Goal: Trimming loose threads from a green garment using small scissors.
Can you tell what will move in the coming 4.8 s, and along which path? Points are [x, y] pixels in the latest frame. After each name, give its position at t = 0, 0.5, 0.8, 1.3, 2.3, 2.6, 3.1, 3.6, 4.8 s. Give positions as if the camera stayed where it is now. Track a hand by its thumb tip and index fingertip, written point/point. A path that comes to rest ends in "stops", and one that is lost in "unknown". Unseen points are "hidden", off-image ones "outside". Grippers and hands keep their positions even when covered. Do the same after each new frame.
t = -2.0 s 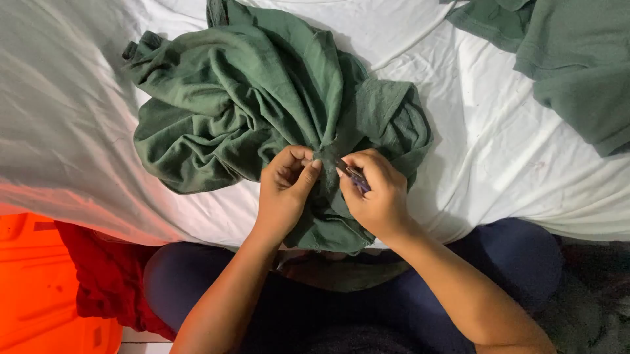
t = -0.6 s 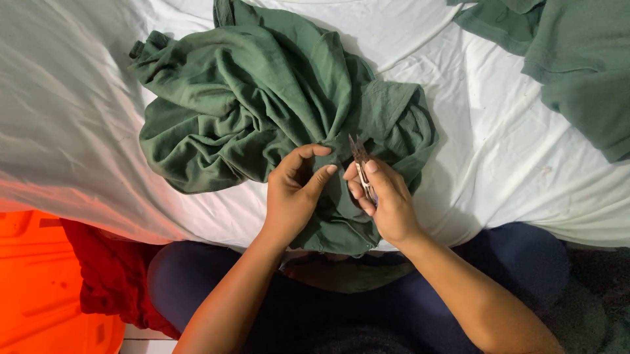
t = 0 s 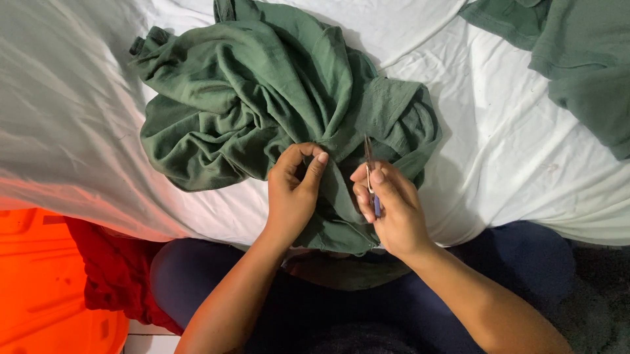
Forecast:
small purple-handled thread snips: [372, 179] [349, 204] [350, 202] [345, 198] [354, 181] [389, 162] [360, 169] [383, 170] [370, 162]
left hand: [323, 153]/[325, 154] [323, 155]/[327, 160] [322, 157]/[329, 162] [324, 159]/[331, 165] [316, 162]/[323, 168] [320, 192]/[324, 196] [332, 176]/[314, 151] [325, 168]/[316, 150] [316, 163]/[318, 145]
right hand: [377, 172]/[353, 176] [353, 194]/[330, 203] [351, 192]/[329, 202] [347, 179]/[328, 199] [361, 169]/[335, 182] [388, 153]/[368, 158] [344, 166]/[344, 169] [369, 170]/[366, 184] [359, 155]/[359, 165]

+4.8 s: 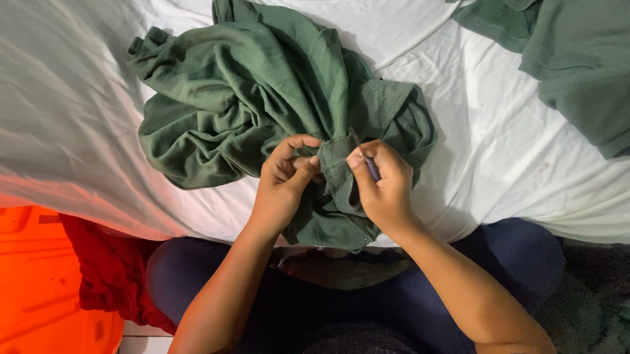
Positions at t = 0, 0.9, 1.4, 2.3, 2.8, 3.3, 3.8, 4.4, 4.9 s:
small purple-handled thread snips: [365, 158] [390, 147] [396, 147] [384, 166] [358, 179] [359, 172] [355, 171] [379, 165] [365, 160]
left hand: [313, 160]/[315, 142] [346, 177]/[341, 152] [346, 176]/[336, 151] [342, 170]/[333, 149] [340, 173]/[337, 153] [342, 171]/[334, 152] [343, 175]/[336, 162] [340, 170]/[333, 154] [337, 160]/[335, 163]
right hand: [355, 152]/[355, 161] [367, 154]/[367, 150] [367, 157]/[369, 150] [373, 158]/[369, 169] [359, 166]/[353, 165] [358, 162]/[351, 164] [359, 160]/[358, 164] [360, 165]/[367, 160] [349, 164]/[348, 167]

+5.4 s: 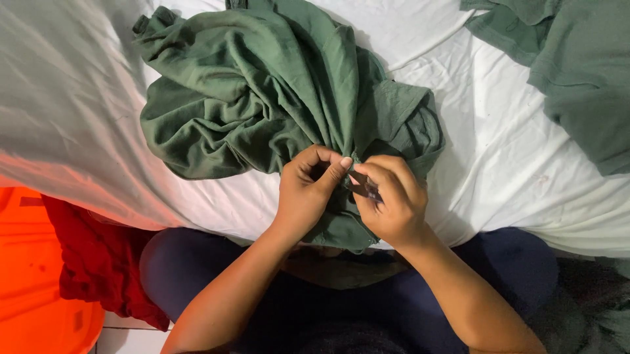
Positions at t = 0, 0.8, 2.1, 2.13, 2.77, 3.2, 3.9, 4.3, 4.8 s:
small purple-handled thread snips: [364, 189] [379, 167] [389, 149] [389, 149] [385, 159] [386, 158] [394, 157] [434, 136] [395, 148]
left hand: [351, 157]/[347, 167] [353, 161]/[350, 169] [348, 162]/[349, 163] [348, 162]/[349, 164] [352, 162]/[357, 159] [342, 164]/[348, 160] [333, 159]/[340, 158] [350, 172]/[338, 146] [344, 170]/[344, 187]
right hand: [355, 167]/[355, 165] [370, 170]/[368, 177] [373, 157]/[370, 164] [373, 157]/[370, 163] [371, 161]/[365, 165] [370, 159]/[364, 164] [377, 159]/[371, 161] [408, 139]/[410, 136] [362, 155]/[382, 160]

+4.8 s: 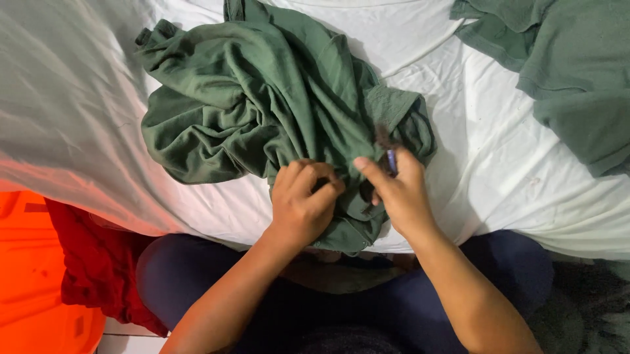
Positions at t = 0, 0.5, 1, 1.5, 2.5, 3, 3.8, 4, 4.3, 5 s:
small purple-handled thread snips: [387, 152] [427, 142] [406, 146] [379, 157] [361, 177] [367, 170] [375, 160] [367, 165] [377, 159] [385, 158]
left hand: [337, 174]/[338, 190] [283, 175]/[291, 185] [321, 167]/[325, 161] [345, 173]/[323, 140] [323, 154]/[305, 138] [315, 147]/[307, 124] [317, 156]/[315, 121] [336, 164]/[328, 127] [331, 166]/[330, 149] [327, 164]/[329, 152]
right hand: [355, 159]/[375, 164] [400, 150]/[405, 150] [387, 146]/[394, 162] [362, 170]/[354, 149] [344, 174]/[352, 174] [338, 263]/[352, 269] [364, 167]/[362, 165] [358, 173]/[355, 168] [362, 166]/[361, 168] [359, 163]/[362, 160]

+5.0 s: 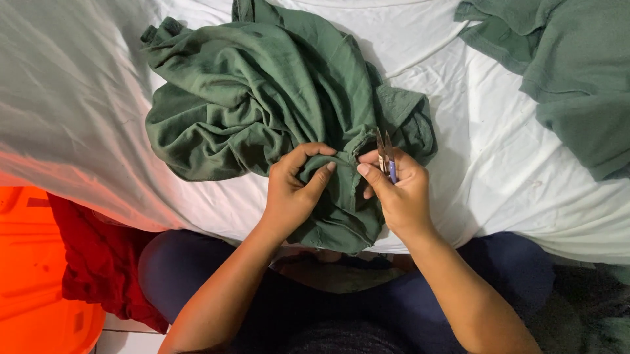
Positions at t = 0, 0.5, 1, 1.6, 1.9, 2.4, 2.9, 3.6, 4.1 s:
small purple-handled thread snips: [387, 158] [393, 161] [401, 158] [397, 163] [396, 160] [379, 171] [384, 159] [378, 172] [364, 185]
left hand: [329, 163]/[331, 151] [346, 173]/[349, 170] [335, 176]/[336, 178] [347, 176]/[348, 174] [343, 177]/[345, 177] [341, 176]/[344, 178] [319, 173]/[318, 181] [337, 168]/[343, 165] [338, 166]/[344, 165]
right hand: [361, 163]/[365, 160] [362, 167]/[366, 164] [369, 164]/[373, 161] [363, 169]/[368, 165] [364, 168]/[369, 164] [355, 178]/[361, 171] [359, 181]/[364, 170] [356, 177]/[359, 172] [363, 170]/[357, 169]

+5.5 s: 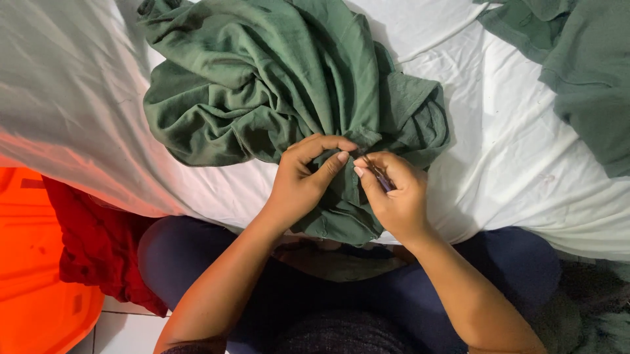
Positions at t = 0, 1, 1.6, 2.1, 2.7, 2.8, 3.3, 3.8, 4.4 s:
small purple-handled thread snips: [375, 172] [380, 171] [382, 166] [378, 167] [395, 162] [390, 176] [416, 143] [366, 173] [386, 174]
left hand: [348, 151]/[356, 145] [348, 164]/[359, 142] [337, 148]/[324, 127] [351, 164]/[356, 145] [349, 166]/[355, 144] [349, 165]/[355, 143] [347, 166]/[356, 146] stops
right hand: [359, 163]/[359, 161] [374, 152]/[373, 159] [363, 170]/[367, 164] [368, 162]/[366, 161] [392, 157]/[388, 160] [379, 157]/[376, 161] [398, 146]/[393, 169] [370, 161]/[365, 162] [365, 158]/[373, 154]

